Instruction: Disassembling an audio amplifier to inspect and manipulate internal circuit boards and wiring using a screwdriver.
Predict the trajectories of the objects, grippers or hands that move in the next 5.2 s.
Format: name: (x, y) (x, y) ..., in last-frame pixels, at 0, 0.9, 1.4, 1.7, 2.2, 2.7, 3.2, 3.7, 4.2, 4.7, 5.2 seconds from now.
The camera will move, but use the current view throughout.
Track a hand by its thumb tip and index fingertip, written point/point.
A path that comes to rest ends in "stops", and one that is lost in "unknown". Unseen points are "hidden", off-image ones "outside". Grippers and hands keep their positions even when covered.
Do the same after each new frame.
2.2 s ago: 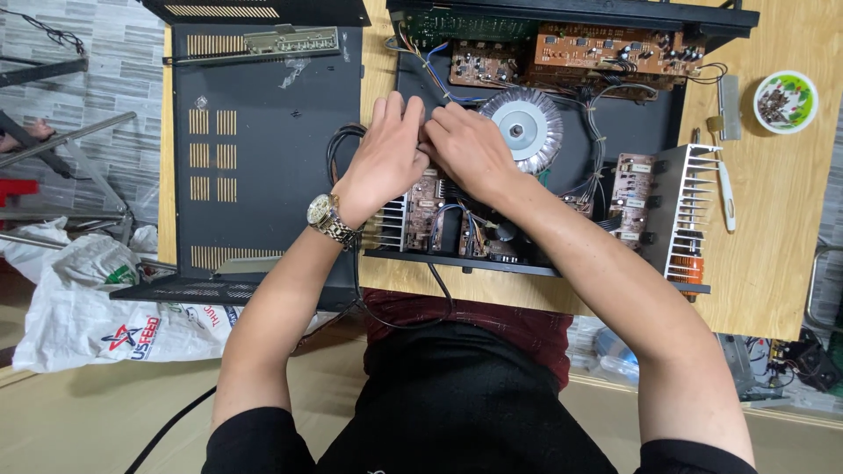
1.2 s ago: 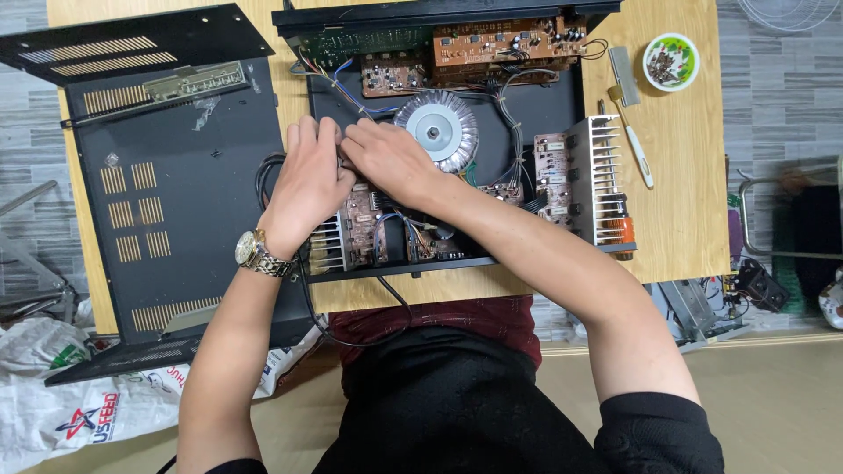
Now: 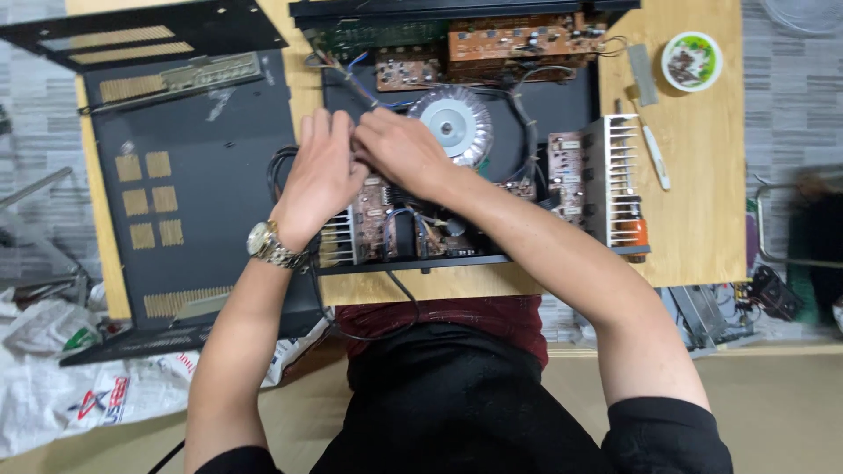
left hand: (355, 171)/(349, 139) (352, 172)/(349, 144) (357, 170)/(352, 136) (369, 167)/(357, 130) (372, 165)/(360, 128) (357, 160)/(359, 137) (357, 165)/(354, 136) (348, 162)/(346, 142) (351, 163)/(348, 136) (351, 161)/(347, 139) (356, 166)/(350, 140)
right hand: (354, 151)/(365, 147) (360, 158)/(370, 151) (364, 162)/(370, 151) (371, 164)/(377, 153) (375, 164)/(381, 154) (373, 156)/(382, 150) (357, 156)/(373, 149) (360, 149)/(377, 147) (358, 150)/(377, 145) (353, 149)/(377, 146) (357, 152)/(370, 146)

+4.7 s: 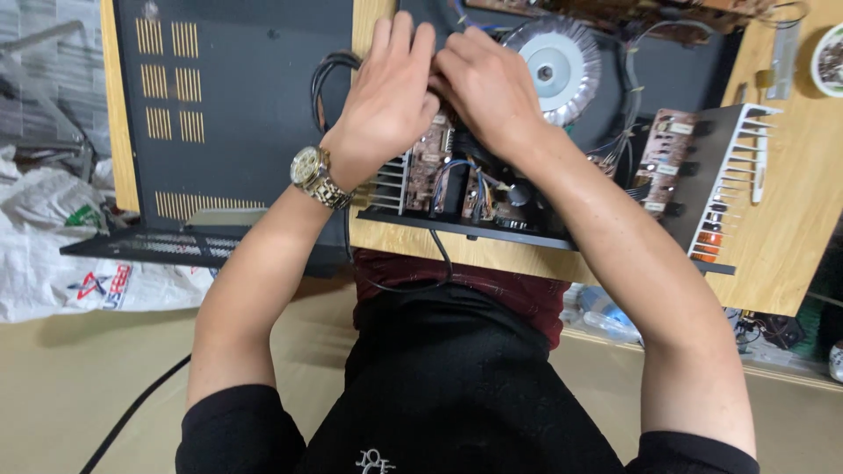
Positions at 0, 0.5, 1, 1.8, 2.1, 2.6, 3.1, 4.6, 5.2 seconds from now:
left hand: (421, 91)/(424, 62) (426, 99)/(427, 64) (425, 106)/(426, 68) (424, 103)/(427, 68) (424, 103)/(427, 67) (421, 102)/(426, 68) (423, 104)/(425, 70) (430, 109)/(426, 70) (435, 105)/(435, 71)
right hand: (424, 76)/(453, 78) (426, 80)/(443, 76) (431, 79)/(444, 75) (429, 83)/(441, 78) (429, 82)/(443, 77) (427, 82)/(439, 77) (428, 86)/(441, 78) (428, 84)/(439, 75) (803, 188)/outside

